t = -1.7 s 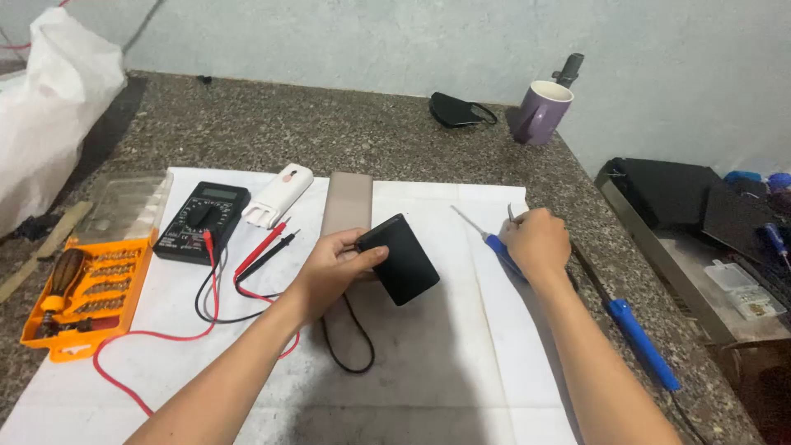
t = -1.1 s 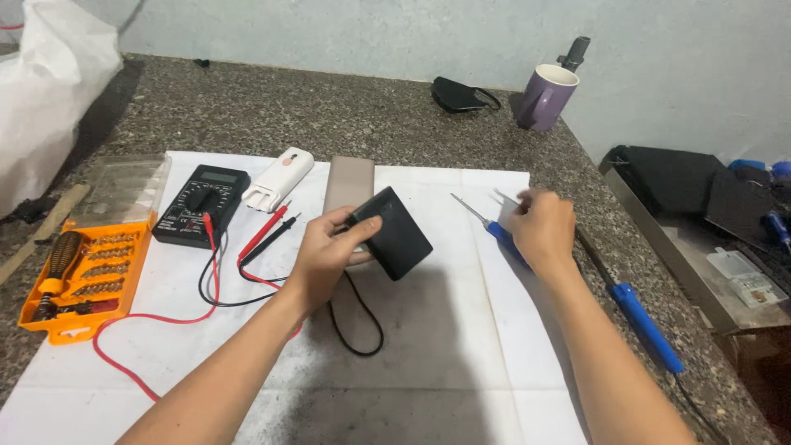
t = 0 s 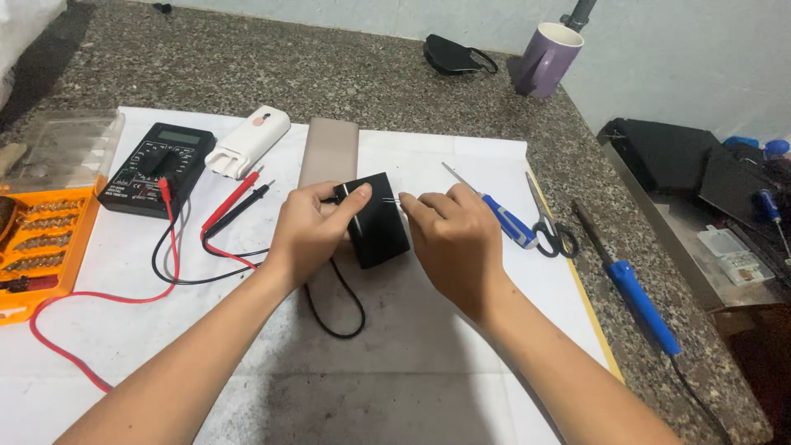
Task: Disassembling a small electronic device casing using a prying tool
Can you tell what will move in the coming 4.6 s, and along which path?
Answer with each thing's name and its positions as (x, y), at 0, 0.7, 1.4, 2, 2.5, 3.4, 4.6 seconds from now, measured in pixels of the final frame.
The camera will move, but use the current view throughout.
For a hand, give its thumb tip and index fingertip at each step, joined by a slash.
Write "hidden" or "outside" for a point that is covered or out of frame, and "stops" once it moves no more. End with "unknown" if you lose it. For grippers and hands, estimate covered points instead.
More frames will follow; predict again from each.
metal tweezers: (395, 201) (393, 203) (397, 200) (389, 204) (395, 211) (391, 202) (405, 218)

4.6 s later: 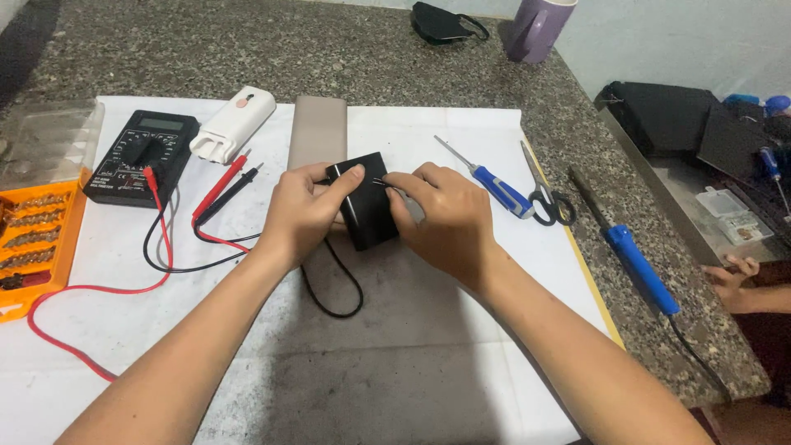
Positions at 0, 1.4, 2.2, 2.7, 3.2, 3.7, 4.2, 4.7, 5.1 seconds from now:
metal tweezers: (398, 193) (384, 181) (385, 184) (390, 176) (398, 190) (384, 199) (387, 195) (390, 191) (400, 187)
right hand: (390, 184)/(389, 182) (416, 181)/(390, 177) (401, 182)/(392, 178) (409, 178)/(389, 166) (392, 189)/(386, 175) (383, 179)/(386, 177) (388, 182)/(386, 175) (389, 184)/(387, 175) (379, 193)/(384, 179)

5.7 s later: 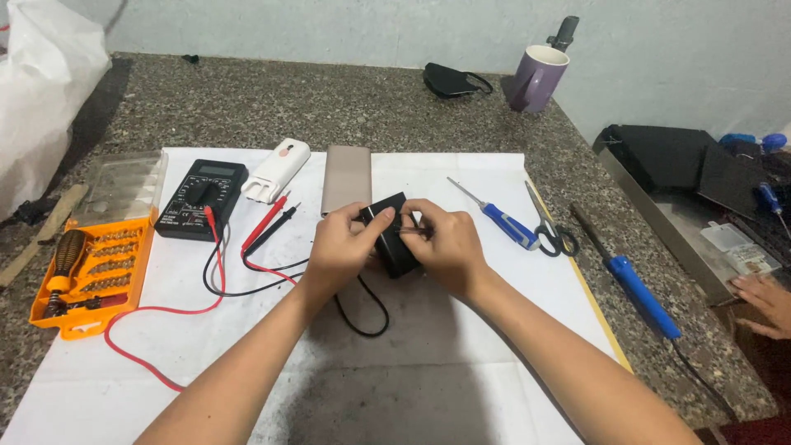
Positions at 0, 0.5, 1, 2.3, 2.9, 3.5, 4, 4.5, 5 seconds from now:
black rectangular device casing: (393, 236) (393, 238) (399, 236) (395, 213) (396, 216) (401, 226) stops
metal tweezers: (414, 230) (415, 230) (435, 216) (416, 216) (411, 212) (424, 218) (419, 220) (414, 217) (413, 216)
left hand: (392, 216)/(383, 228) (394, 216)/(385, 226) (394, 215)/(386, 224) (387, 214)/(377, 206) (393, 215)/(381, 206) (398, 219)/(390, 212) stops
right hand: (405, 225)/(402, 217) (408, 221)/(404, 217) (422, 221)/(424, 214) (418, 220)/(417, 218) (424, 214)/(418, 212) stops

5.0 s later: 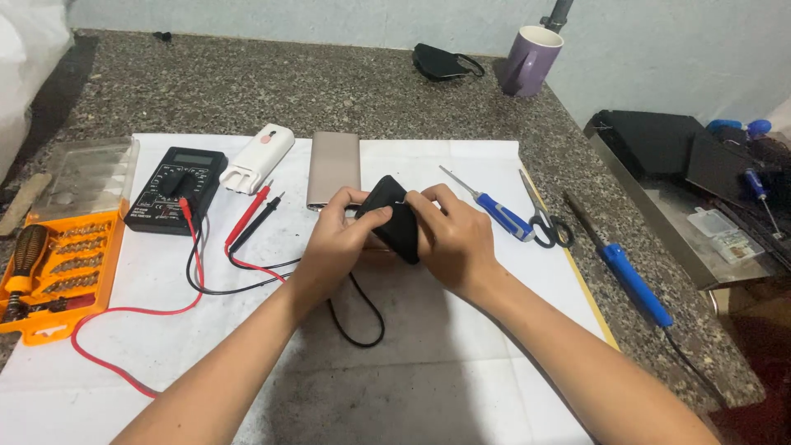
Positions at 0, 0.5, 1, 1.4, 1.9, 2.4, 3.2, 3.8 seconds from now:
metal tweezers: (403, 204) (425, 198) (411, 206) (402, 204) (404, 198) (432, 196) (409, 200) (405, 196)

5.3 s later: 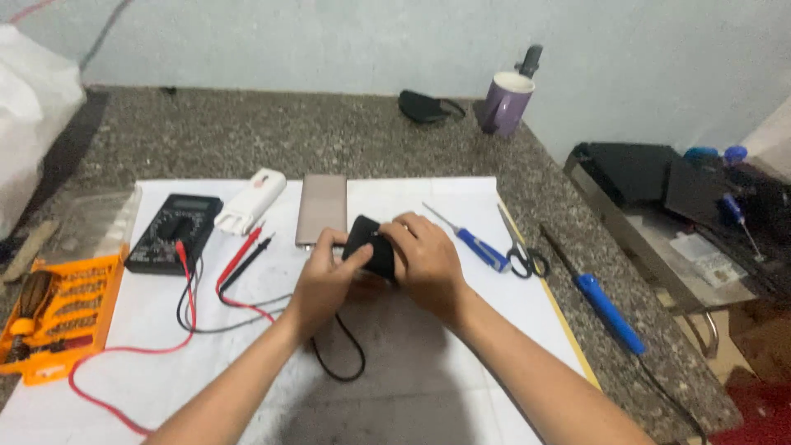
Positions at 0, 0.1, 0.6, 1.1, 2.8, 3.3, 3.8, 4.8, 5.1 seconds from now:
black rectangular device casing: (371, 248) (370, 248) (372, 244) (380, 250) hidden hidden (415, 296) (375, 274) (378, 267)
metal tweezers: (379, 234) (380, 235) (387, 225) (469, 187) hidden hidden (454, 204) (384, 249) (405, 245)
left hand: (372, 250)/(357, 248) (373, 247)/(359, 247) (375, 253)/(363, 245) (375, 238)/(359, 236) (296, 173)/(334, 108) unknown
right hand: (389, 234)/(377, 231) (390, 235)/(379, 227) (396, 229)/(387, 220) (457, 188)/(446, 176) (453, 242)/(447, 240) (434, 190)/(430, 190) (457, 215)/(451, 212) (394, 247)/(382, 242) (409, 244)/(399, 240)

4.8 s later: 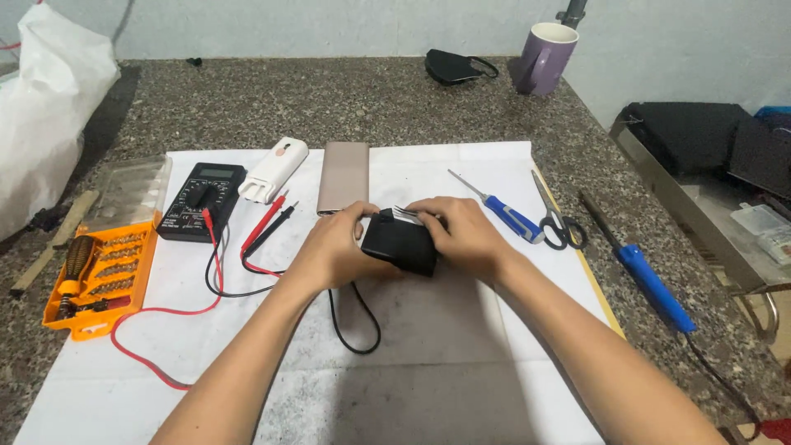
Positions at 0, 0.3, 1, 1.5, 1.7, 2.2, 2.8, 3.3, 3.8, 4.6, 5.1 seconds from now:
black rectangular device casing: (399, 242) (402, 235) (406, 235) (411, 238) (411, 240) (407, 242) (405, 235) (412, 223) (433, 245) (404, 216) (406, 219)
metal tweezers: (409, 216) (430, 212) (421, 212) (421, 214) (422, 216) (418, 212) hidden hidden (522, 150) (446, 205) (441, 207)
left hand: (400, 270)/(379, 221) (405, 258)/(379, 207) (411, 262)/(388, 202) (414, 270)/(396, 207) (412, 266)/(396, 206) (414, 271)/(395, 211) (425, 264)/(397, 209) (416, 236)/(404, 209) (405, 242)/(420, 246) (405, 224)/(389, 201) (406, 220)/(388, 199)
right hand: (419, 214)/(406, 209) (435, 210)/(425, 206) (428, 213)/(423, 208) (424, 214)/(417, 211) (422, 217)/(416, 212) (417, 212)/(420, 216) (415, 200)/(425, 209) (432, 191)/(436, 203) (500, 138)/(500, 140) (434, 208)/(431, 202) (433, 211)/(425, 204)

